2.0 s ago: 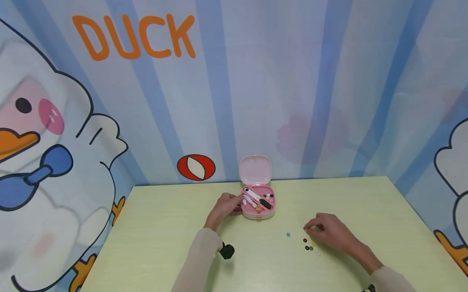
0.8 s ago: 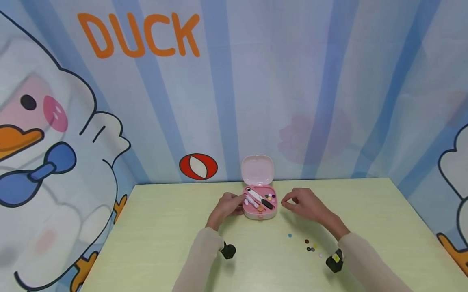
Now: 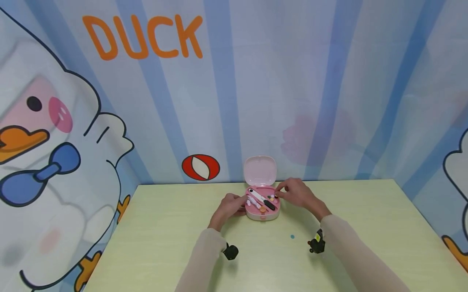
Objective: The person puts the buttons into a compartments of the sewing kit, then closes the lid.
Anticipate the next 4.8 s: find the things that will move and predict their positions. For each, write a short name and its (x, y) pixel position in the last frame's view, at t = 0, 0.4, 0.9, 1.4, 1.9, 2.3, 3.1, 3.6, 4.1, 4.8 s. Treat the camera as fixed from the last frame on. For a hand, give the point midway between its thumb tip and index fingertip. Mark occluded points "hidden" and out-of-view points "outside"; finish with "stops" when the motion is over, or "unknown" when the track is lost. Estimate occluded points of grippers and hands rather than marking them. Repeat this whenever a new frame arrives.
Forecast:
blue button: (292, 236) (292, 236) (292, 236) (292, 236) (292, 236) (292, 236) (291, 237) (289, 230) (282, 209) (273, 198)
right hand: (272, 190) (270, 189) (271, 187) (287, 199) (288, 225) (287, 229) (286, 229) (285, 221) (279, 203) (269, 193)

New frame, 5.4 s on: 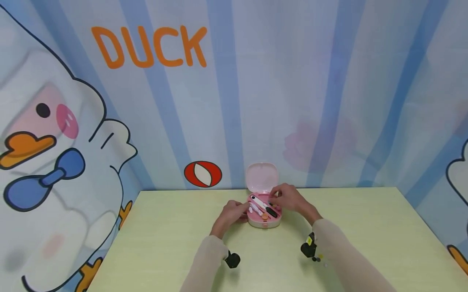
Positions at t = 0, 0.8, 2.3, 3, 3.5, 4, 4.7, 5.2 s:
yellow button: (321, 255) (321, 255) (321, 255) (320, 254) (320, 255) (316, 249) (298, 230) (284, 213)
right hand: (266, 196) (268, 192) (309, 245) (311, 248) (312, 248) (308, 240) (293, 222) (280, 208)

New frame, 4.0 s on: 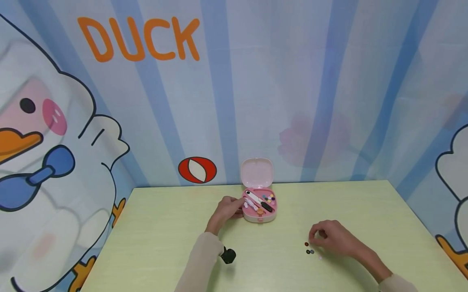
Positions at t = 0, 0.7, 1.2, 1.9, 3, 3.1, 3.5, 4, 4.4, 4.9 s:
yellow button: (310, 243) (293, 224) (279, 208) (269, 198) stops
right hand: (303, 233) (288, 216) (275, 203) (266, 192) (263, 188) (264, 187) (272, 186) (287, 205) (298, 230) (301, 237)

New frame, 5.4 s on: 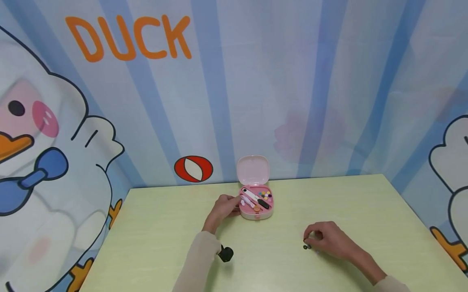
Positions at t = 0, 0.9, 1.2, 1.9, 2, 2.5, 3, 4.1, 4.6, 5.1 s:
dark red button: (304, 241) (293, 231) (287, 222) (272, 202) (270, 200) (267, 193) stops
right hand: (298, 234) (288, 222) (283, 215) (268, 196) (267, 194) (264, 189) (263, 188) (263, 185) (280, 194) (292, 215)

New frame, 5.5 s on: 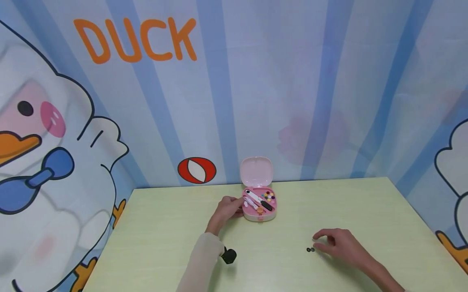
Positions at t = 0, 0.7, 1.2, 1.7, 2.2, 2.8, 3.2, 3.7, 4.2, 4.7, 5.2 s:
white button: (321, 255) (321, 255) (320, 256) (321, 257) (321, 259) (317, 257) (312, 249) (304, 239) (290, 224) (277, 209) (271, 200)
right hand: (306, 235) (310, 248) (312, 248) (313, 249) (313, 249) (310, 246) (307, 240) (298, 231) (286, 217) (274, 203) (269, 195)

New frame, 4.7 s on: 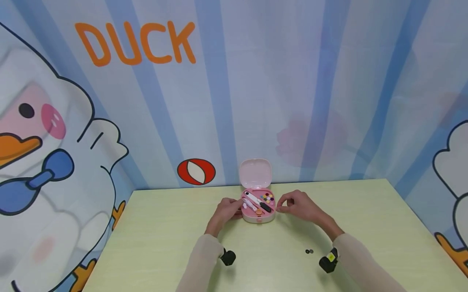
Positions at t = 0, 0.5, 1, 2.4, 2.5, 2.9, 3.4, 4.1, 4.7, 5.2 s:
white button: (276, 210) (270, 201) (268, 197) (258, 193) stops
right hand: (273, 205) (268, 196) (265, 193) (256, 189) (256, 189) (256, 188) (266, 187) (291, 217) (304, 241) (303, 245)

